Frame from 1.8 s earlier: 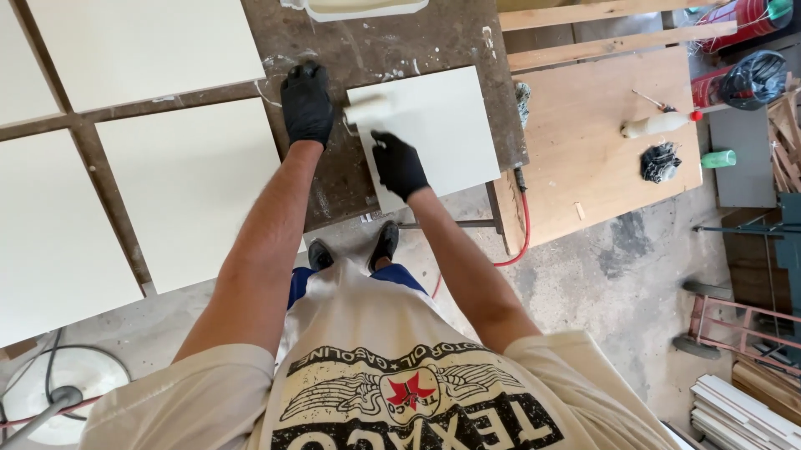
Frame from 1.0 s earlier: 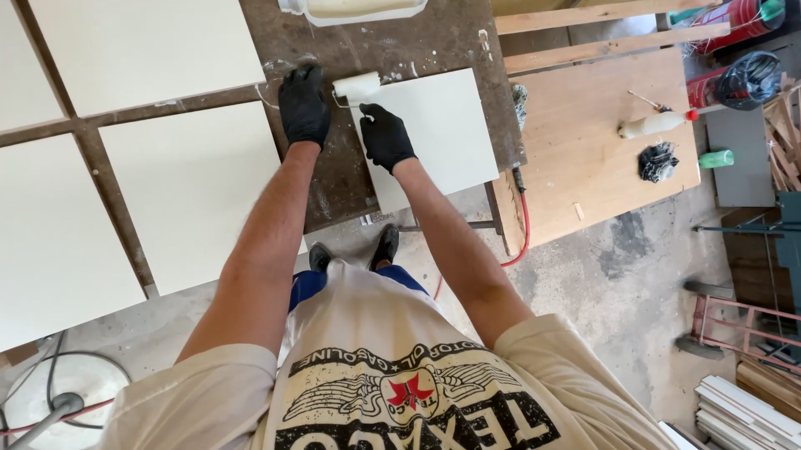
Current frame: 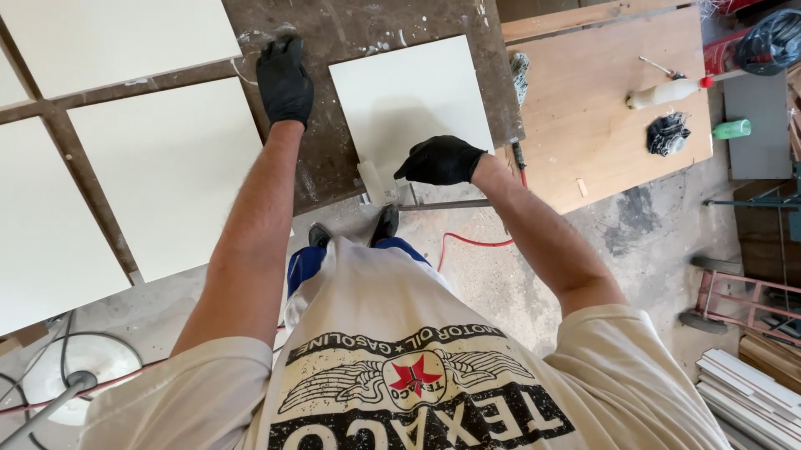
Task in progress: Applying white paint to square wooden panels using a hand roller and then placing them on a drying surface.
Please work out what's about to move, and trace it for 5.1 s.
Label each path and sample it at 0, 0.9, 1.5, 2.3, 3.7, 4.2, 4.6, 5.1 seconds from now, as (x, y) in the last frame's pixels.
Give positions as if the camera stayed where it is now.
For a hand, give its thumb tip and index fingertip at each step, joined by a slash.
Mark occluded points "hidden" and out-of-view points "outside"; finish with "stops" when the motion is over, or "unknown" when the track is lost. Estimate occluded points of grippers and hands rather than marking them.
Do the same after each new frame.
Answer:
small white paint roller: (373, 183) (510, 130) (446, 139) (402, 136) (349, 107) (480, 69) (457, 64) (345, 77)
right hand: (411, 171)/(397, 177) (545, 124)/(539, 123) (477, 131)/(467, 137) (434, 127)/(423, 129) (383, 95)/(373, 103) (511, 58)/(502, 65) (483, 56)/(477, 59) (378, 65)/(368, 75)

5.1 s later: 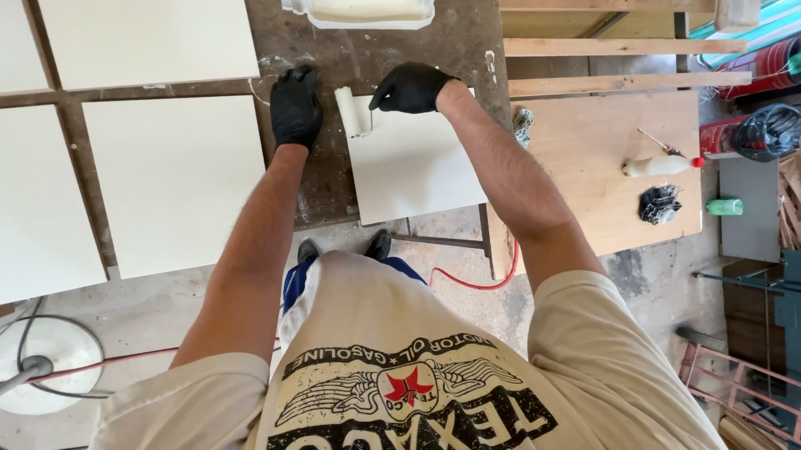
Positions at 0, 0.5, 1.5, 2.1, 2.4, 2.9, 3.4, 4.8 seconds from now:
small white paint roller: (349, 111) (466, 104) (349, 90) (361, 151) (374, 218) (388, 192) (376, 110) (405, 184)
right hand: (382, 106)/(372, 113) (490, 99)/(486, 103) (359, 128)/(359, 114) (370, 187)/(371, 172) (384, 258)/(385, 241) (394, 229)/(396, 212) (383, 145)/(382, 133) (413, 219)/(415, 201)

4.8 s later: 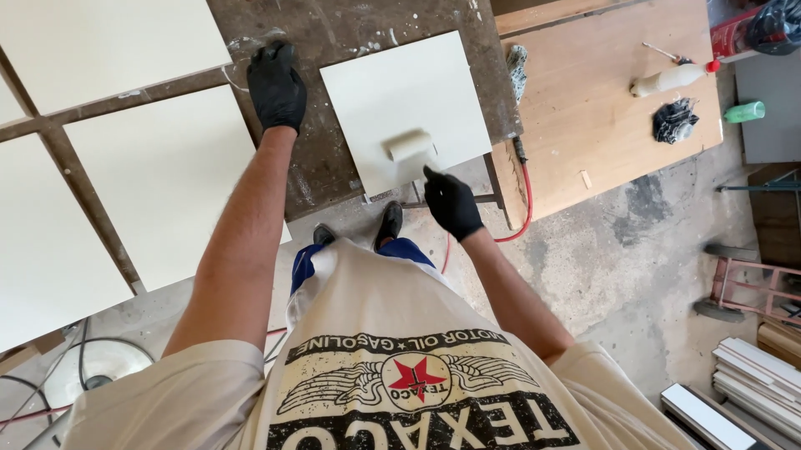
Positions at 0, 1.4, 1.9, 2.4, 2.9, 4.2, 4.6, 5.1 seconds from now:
small white paint roller: (412, 149) (451, 177) (423, 73) (451, 156) (447, 108) (442, 41) (478, 152) (473, 101)
right hand: (426, 183)/(424, 164) (467, 211)/(465, 193) (436, 107)/(431, 96) (466, 189)/(463, 171) (460, 138)/(457, 125) (461, 76)/(451, 66) (493, 184)/(490, 169) (486, 134)/(482, 122)

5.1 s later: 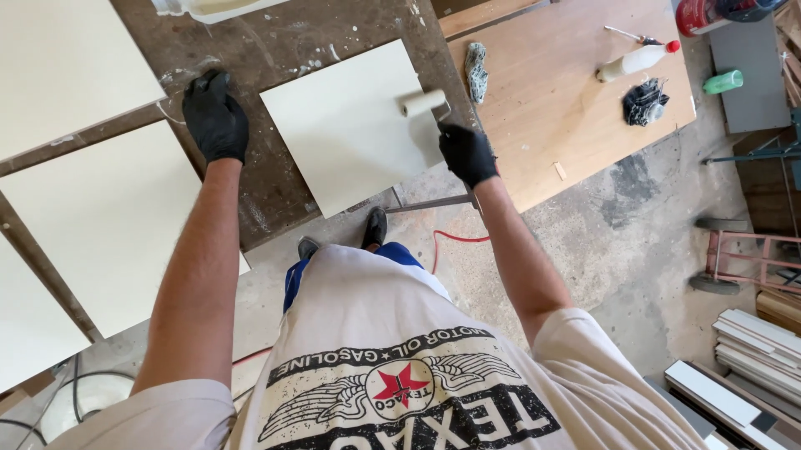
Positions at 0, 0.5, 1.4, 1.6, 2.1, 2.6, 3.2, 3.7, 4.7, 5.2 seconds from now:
small white paint roller: (425, 104) (426, 101) (335, 192) (304, 130) (329, 174) (348, 179) (342, 158) (369, 170) (397, 177) (349, 71)
right hand: (442, 136)/(438, 124) (442, 136)/(437, 122) (357, 226)/(352, 208) (324, 164)/(322, 149) (350, 210)/(345, 190) (368, 212)/(364, 195) (361, 190)/(357, 172) (390, 202)/(386, 185) (415, 207)/(411, 190) (367, 103)/(361, 91)

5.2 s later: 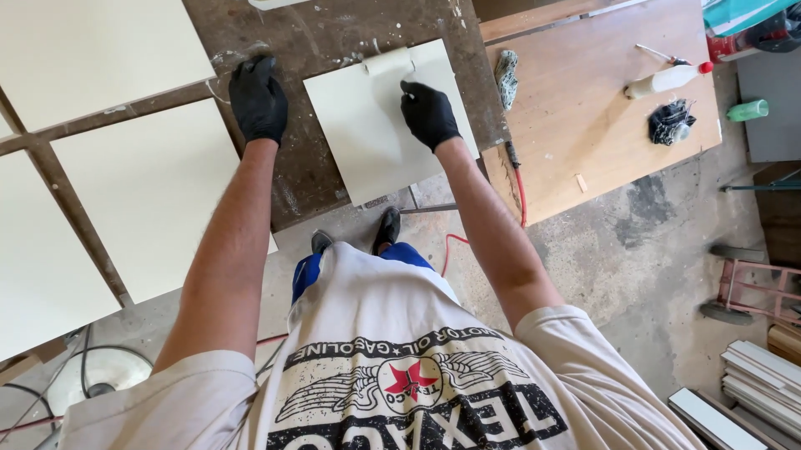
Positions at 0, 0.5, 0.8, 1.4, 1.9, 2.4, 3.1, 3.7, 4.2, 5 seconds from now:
small white paint roller: (390, 64) (444, 167) (418, 90) (452, 175) (428, 64) (466, 171) (471, 144) (503, 45) (493, 42) (456, 18)
white square wooden panel: (390, 121) (390, 121) (390, 121) (390, 121) (390, 121) (390, 121) (390, 121) (390, 121) (390, 125) (346, 208)
left hand: (269, 75)/(274, 58) (267, 78)/(271, 59) (266, 80)/(272, 61) (267, 81)/(272, 62) (266, 80)/(272, 63) (268, 79)/(273, 62) (269, 80)/(273, 62) (296, 140)/(301, 135) (305, 132)/(310, 122) (257, 316)/(250, 288)
right hand: (404, 97)/(400, 85) (462, 202)/(459, 185) (432, 123)/(428, 110) (471, 207)/(469, 189) (446, 99)/(440, 89) (482, 200)/(482, 184) (483, 177)/(481, 161) (485, 85)/(478, 72) (474, 86)/(472, 67) (439, 105)/(408, 84)

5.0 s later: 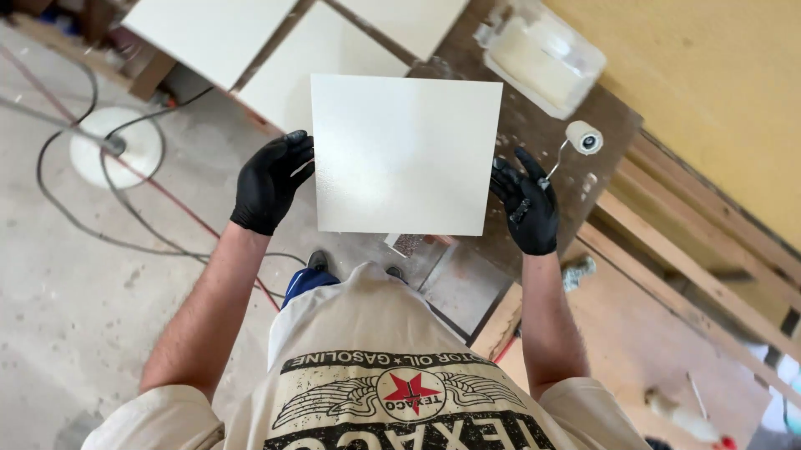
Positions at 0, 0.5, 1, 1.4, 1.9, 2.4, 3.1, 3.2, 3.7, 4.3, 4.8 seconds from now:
small white paint roller: (582, 140) (188, 202) outside outside outside outside outside outside outside outside outside
white square wooden panel: (404, 155) (22, 291) outside outside outside outside outside outside outside outside outside
left hand: (282, 144)/(300, 131) outside outside outside outside outside outside outside outside outside outside
right hand: (520, 176)/(516, 149) (172, 267)/(164, 225) outside outside outside outside outside outside outside outside outside

